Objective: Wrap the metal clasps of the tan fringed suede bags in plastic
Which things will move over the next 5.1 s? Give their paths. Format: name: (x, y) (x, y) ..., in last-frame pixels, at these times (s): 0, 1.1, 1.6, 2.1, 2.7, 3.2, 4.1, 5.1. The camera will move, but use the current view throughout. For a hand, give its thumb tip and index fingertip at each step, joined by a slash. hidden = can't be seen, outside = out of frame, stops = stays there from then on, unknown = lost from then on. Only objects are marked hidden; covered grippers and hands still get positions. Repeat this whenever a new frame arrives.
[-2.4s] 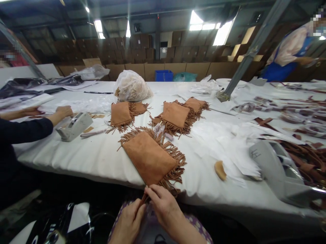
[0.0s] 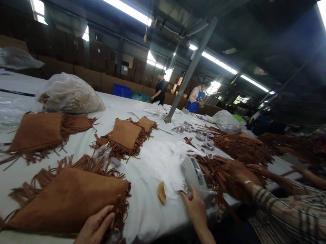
translucent plastic wrap piece: hidden (173, 175) (168, 185) (121, 205) (128, 202) (128, 199) (131, 187) (128, 201)
right hand: (185, 190)/(188, 186) (174, 175)/(171, 177) (167, 171)/(167, 171) (117, 215)/(117, 203) (131, 192)/(130, 193) (131, 187)/(132, 190) (122, 191)/(123, 190) (121, 201)/(120, 202)

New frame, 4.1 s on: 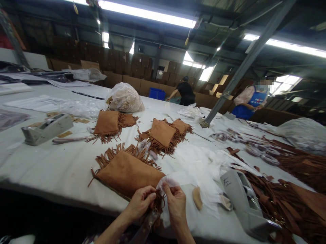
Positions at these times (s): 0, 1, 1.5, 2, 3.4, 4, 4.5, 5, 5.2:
tan fringed suede bag: (130, 174) (130, 176) (133, 170) (133, 179) (131, 179) (131, 178) (124, 182) (127, 177) (132, 178)
translucent plastic wrap piece: (171, 182) (167, 193) (155, 205) (140, 219) outside (130, 239) (134, 233) (138, 229) (133, 238)
left hand: (157, 193)/(157, 197) (156, 196)/(155, 200) (164, 171)/(165, 171) (134, 200)/(134, 215) (134, 239)/(135, 235) (140, 232)/(136, 231) (155, 221)/(153, 227) (145, 221)/(142, 231) (142, 217)/(141, 226)
right hand: (163, 182)/(163, 182) (162, 190)/(159, 191) unknown

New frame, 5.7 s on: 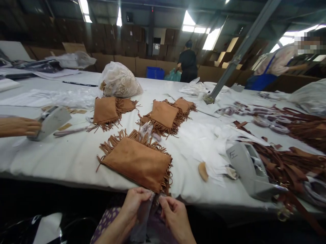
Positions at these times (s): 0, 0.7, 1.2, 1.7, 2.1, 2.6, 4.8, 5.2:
tan fringed suede bag: (138, 163) (137, 161) (136, 165) (135, 165) (135, 164) (135, 165) hidden (131, 163)
translucent plastic wrap piece: (144, 216) (144, 214) (135, 221) (131, 219) (142, 200) (135, 208) hidden (145, 201)
left hand: (154, 194)/(151, 196) (155, 189)/(154, 197) (146, 197)/(143, 203) (141, 192)/(142, 203) (140, 206)/(146, 197) (127, 220)/(133, 210) unknown
right hand: (160, 194)/(158, 201) (156, 188)/(156, 201) (145, 193)/(150, 207) (142, 196)/(143, 206) (142, 196)/(145, 204) (140, 195)/(141, 201) (292, 199)/(286, 205) (252, 210)/(249, 213)

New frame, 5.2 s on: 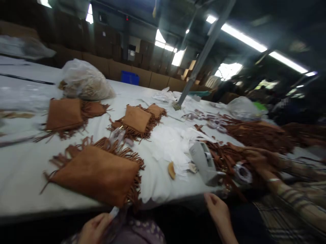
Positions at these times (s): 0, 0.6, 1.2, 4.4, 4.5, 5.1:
tan fringed suede bag: (97, 174) (104, 175) (104, 175) (70, 114) stops
tan fringed suede bag: (136, 119) (136, 119) (136, 119) (136, 119) (138, 116) (134, 161)
translucent plastic wrap piece: (114, 213) (107, 220) (113, 217) hidden hidden hidden
translucent plastic strap sleeve: hidden hidden hidden hidden (109, 134) (109, 221)
left hand: (117, 208)/(112, 224) (115, 214)/(112, 227) (113, 207)/(113, 221) (121, 126)/(120, 127) (122, 127)/(119, 130) (111, 226)/(110, 224)
right hand: (205, 193)/(203, 197) (114, 208)/(118, 222) (117, 216)/(118, 222) unknown

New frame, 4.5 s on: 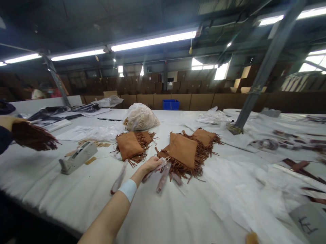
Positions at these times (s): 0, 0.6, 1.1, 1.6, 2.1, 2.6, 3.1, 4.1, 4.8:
tan fringed suede bag: (182, 150) (184, 217) (183, 216) (184, 221) (183, 221) stops
translucent plastic strap sleeve: (154, 169) outside outside outside outside outside outside outside outside
left hand: (166, 162)/(164, 166) outside outside outside outside outside outside outside outside

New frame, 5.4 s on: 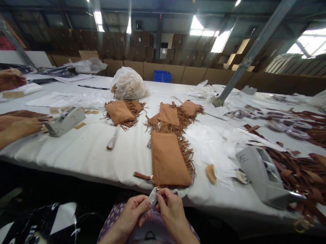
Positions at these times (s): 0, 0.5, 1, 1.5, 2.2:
right hand: (158, 193)/(156, 198) (161, 198)/(158, 203) (155, 200)/(158, 206) (163, 188)/(160, 193) (158, 196)/(160, 199)

